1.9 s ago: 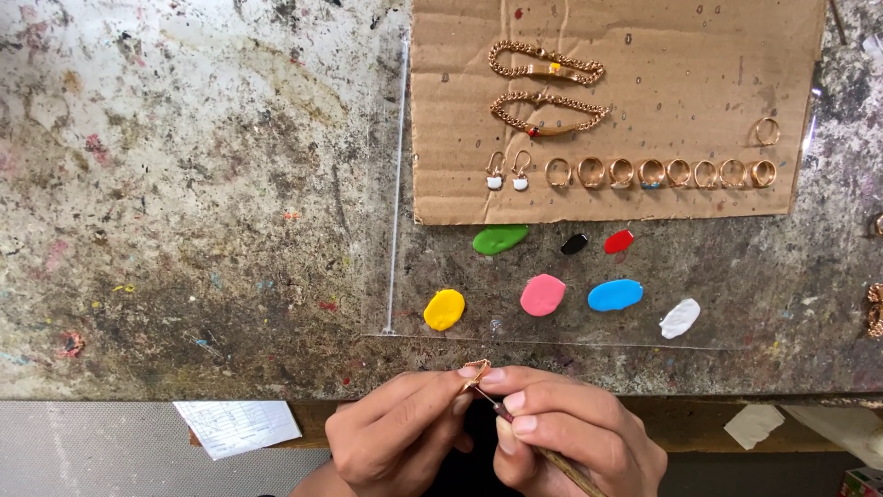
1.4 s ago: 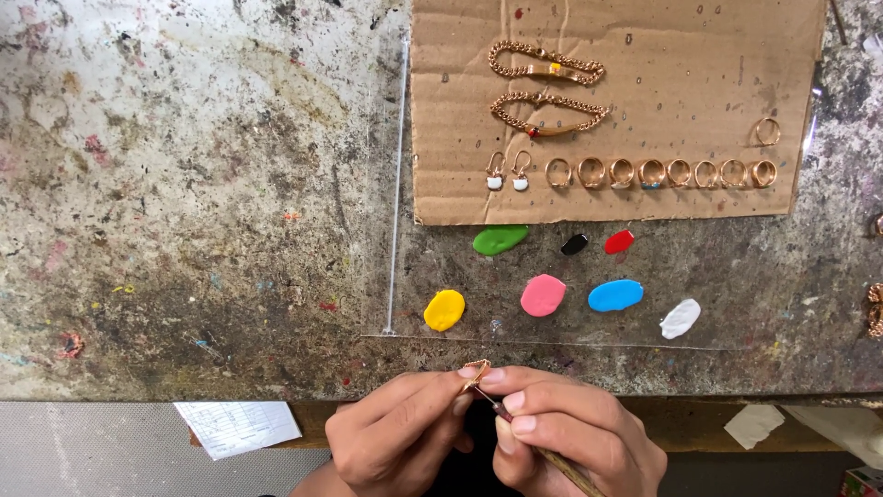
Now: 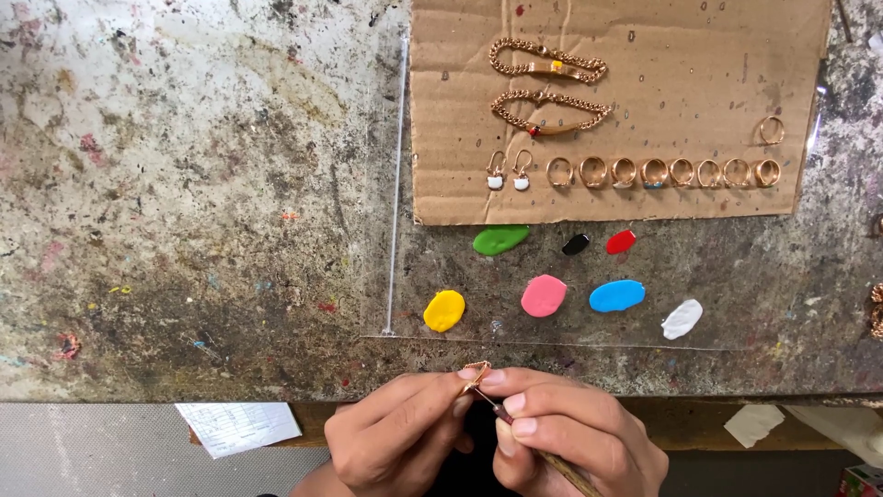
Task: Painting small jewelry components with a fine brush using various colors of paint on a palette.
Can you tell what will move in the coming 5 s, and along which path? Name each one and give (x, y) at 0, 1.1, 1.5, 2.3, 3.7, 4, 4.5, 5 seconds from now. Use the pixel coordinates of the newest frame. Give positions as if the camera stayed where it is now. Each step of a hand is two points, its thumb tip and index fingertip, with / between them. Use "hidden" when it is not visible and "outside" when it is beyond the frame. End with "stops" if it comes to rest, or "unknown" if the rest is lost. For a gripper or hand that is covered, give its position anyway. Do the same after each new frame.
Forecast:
fine brush with wooden handle: (548, 454) outside outside outside outside (612, 496) (600, 483) (597, 482)
gold chain bracelet with plate: (475, 377) (475, 396) (482, 408) (363, 311) (478, 416) (477, 415) (478, 408) (477, 404)
left hand: (460, 404)/(465, 377) (456, 422)/(471, 403) (462, 430)/(479, 417) (360, 315)/(366, 321) (452, 433)/(472, 419) (454, 432)/(470, 416) (453, 426)/(469, 410) (451, 421)/(469, 408)
right hand: (506, 426)/(522, 425) (583, 487)/(603, 489) (698, 439)/(713, 448) outside (539, 467)/(552, 472) (523, 451)/(544, 452) (518, 441)/(533, 439) (515, 440)/(532, 437)

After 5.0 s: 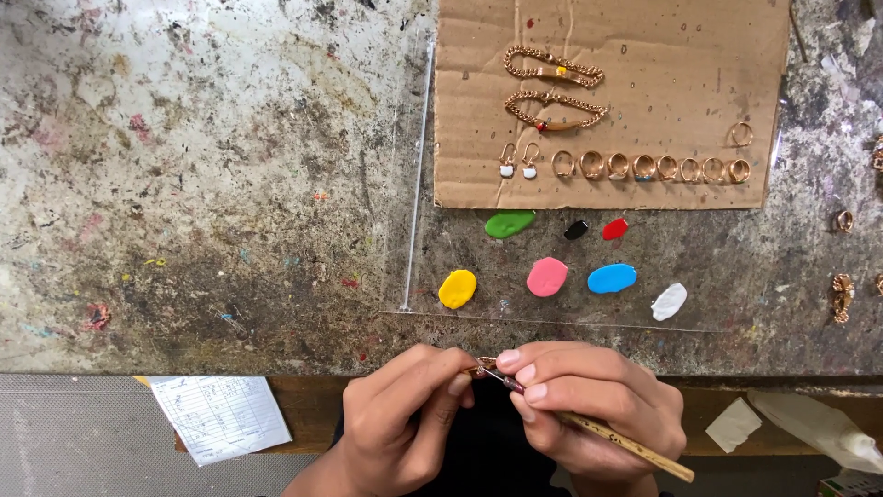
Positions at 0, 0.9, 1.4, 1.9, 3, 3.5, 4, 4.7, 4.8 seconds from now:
fine brush with wooden handle: (588, 424) (585, 426) (584, 426) (638, 440) (594, 427) (588, 426) stops
right hand: (517, 393)/(531, 390) (512, 395)/(534, 394) (512, 392)/(532, 393) (585, 395)/(594, 392) (521, 397)/(539, 395) stops

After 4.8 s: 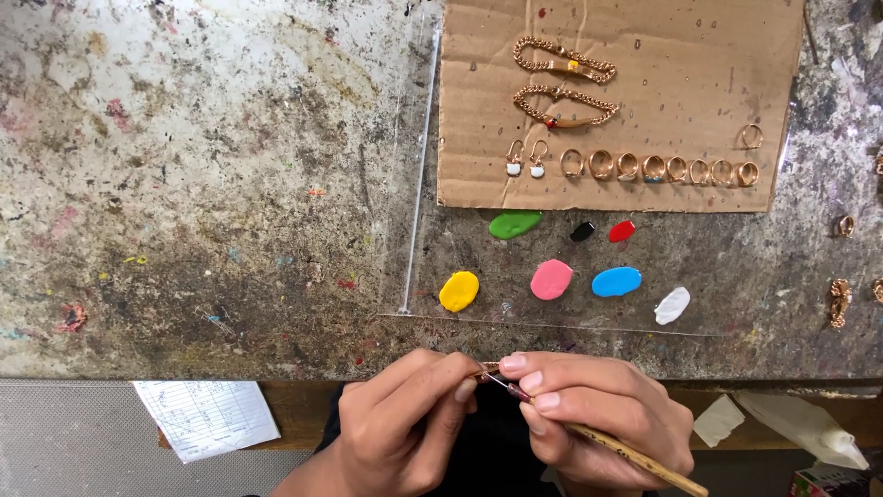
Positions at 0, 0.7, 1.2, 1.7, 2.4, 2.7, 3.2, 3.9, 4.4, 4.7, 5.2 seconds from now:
fine brush with wooden handle: (599, 436) (605, 435) (620, 460) (582, 457) outside (788, 451) (692, 64) (677, 71) outside outside outside
gold chain bracelet with plate: (486, 369) (488, 370) (489, 378) (496, 396) (544, 434) (598, 330) (581, 28) (572, 31) stops
left hand: (466, 384)/(482, 373) (466, 384)/(480, 375) (466, 393)/(480, 383) (474, 424)/(491, 413) (522, 486)/(535, 471) (597, 384)/(623, 383) (559, 29)/(588, 17) (559, 51)/(590, 14) (523, 107)/(467, 104) unknown
right hand: (526, 406)/(543, 401) (534, 407)/(550, 401) (562, 400)/(555, 393) (512, 422)/(532, 419) (607, 484)/(629, 489) (711, 409)/(724, 388) (665, 56)/(658, 28) (647, 54)/(633, 26) outside outside outside

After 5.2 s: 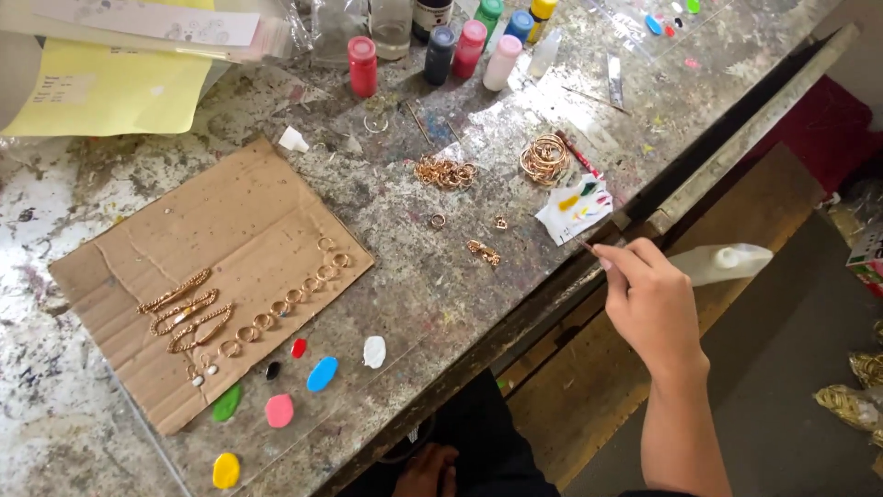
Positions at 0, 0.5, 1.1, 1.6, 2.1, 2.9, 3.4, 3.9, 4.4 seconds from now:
fine brush with wooden handle: (614, 265) (597, 286) (526, 345) (494, 369) (455, 393) (520, 273) (516, 233) (528, 238) (524, 279)
small ornate gold ring: (501, 222) (501, 222) (501, 222) (501, 222) (501, 222) (501, 222) (495, 220) (505, 228) (493, 292)
left hand: (451, 470)/(456, 454) (460, 454)/(465, 446) (489, 423)/(483, 428) (476, 431)/(474, 432) (467, 442)/(468, 443) stops
right hand: (609, 261)/(594, 248) (597, 279)/(583, 273) (514, 341)/(507, 338) (486, 365)/(482, 361) (435, 392)/(442, 368) (490, 260)/(494, 248) (489, 228)/(497, 212) (502, 224)/(508, 209) (489, 281)/(495, 269)

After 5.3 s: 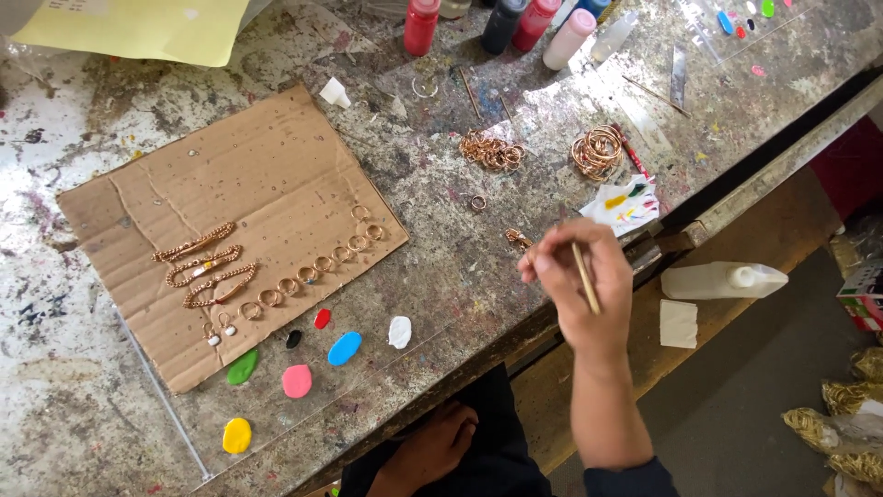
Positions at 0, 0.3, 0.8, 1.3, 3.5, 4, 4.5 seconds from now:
fine brush with wooden handle: (581, 266) (548, 168) (519, 221) (598, 186) (407, 422) (404, 420) (388, 454)
thin gold bangle: hidden hidden hidden hidden (344, 447) (340, 449) (323, 489)
left hand: (472, 425)/(477, 429) (472, 427)/(475, 430) (472, 427)/(475, 431) (482, 432)/(462, 449) unknown
right hand: (540, 254)/(544, 251) (520, 171)/(525, 155) (489, 210)/(488, 196) (585, 158)/(588, 153) (385, 434)/(381, 434) (381, 434)/(378, 435) (361, 476)/(366, 468)

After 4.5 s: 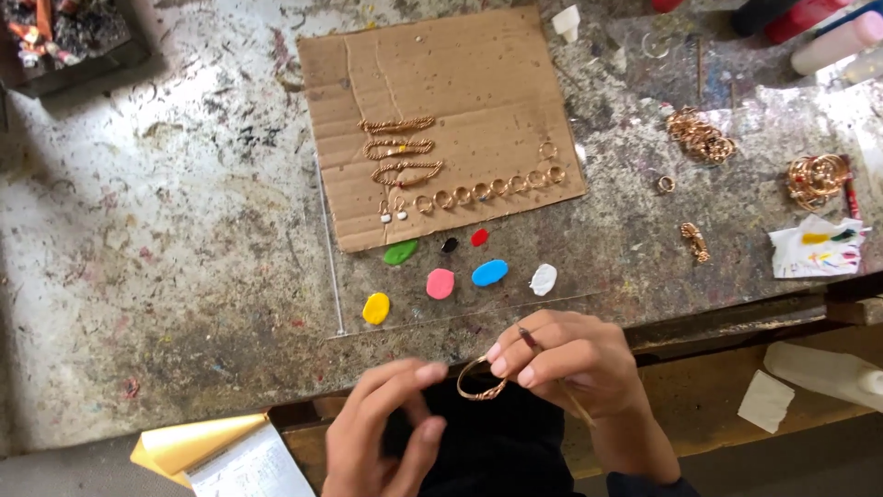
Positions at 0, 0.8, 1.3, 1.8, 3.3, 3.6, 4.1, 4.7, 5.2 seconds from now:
fine brush with wooden handle: (557, 376) (507, 382) (508, 382) (559, 393) (483, 251) (495, 258) (495, 378) stops
thin gold bangle: (481, 380) (451, 390) (452, 392) (423, 373) (406, 355) stops
left hand: (433, 419)/(428, 381) (437, 411)/(453, 403) (440, 412)/(456, 403) (417, 400)/(424, 392) (405, 385)/(412, 370) (404, 382)/(408, 369) (404, 377)/(410, 362) (414, 378)/(418, 368) (417, 378)/(418, 366)
right hand: (528, 384)/(526, 379) (484, 395)/(485, 390) (484, 394)/(485, 389) (508, 350)/(504, 352) (449, 250)/(454, 245) (460, 257)/(465, 251) (440, 372)/(453, 372) stops

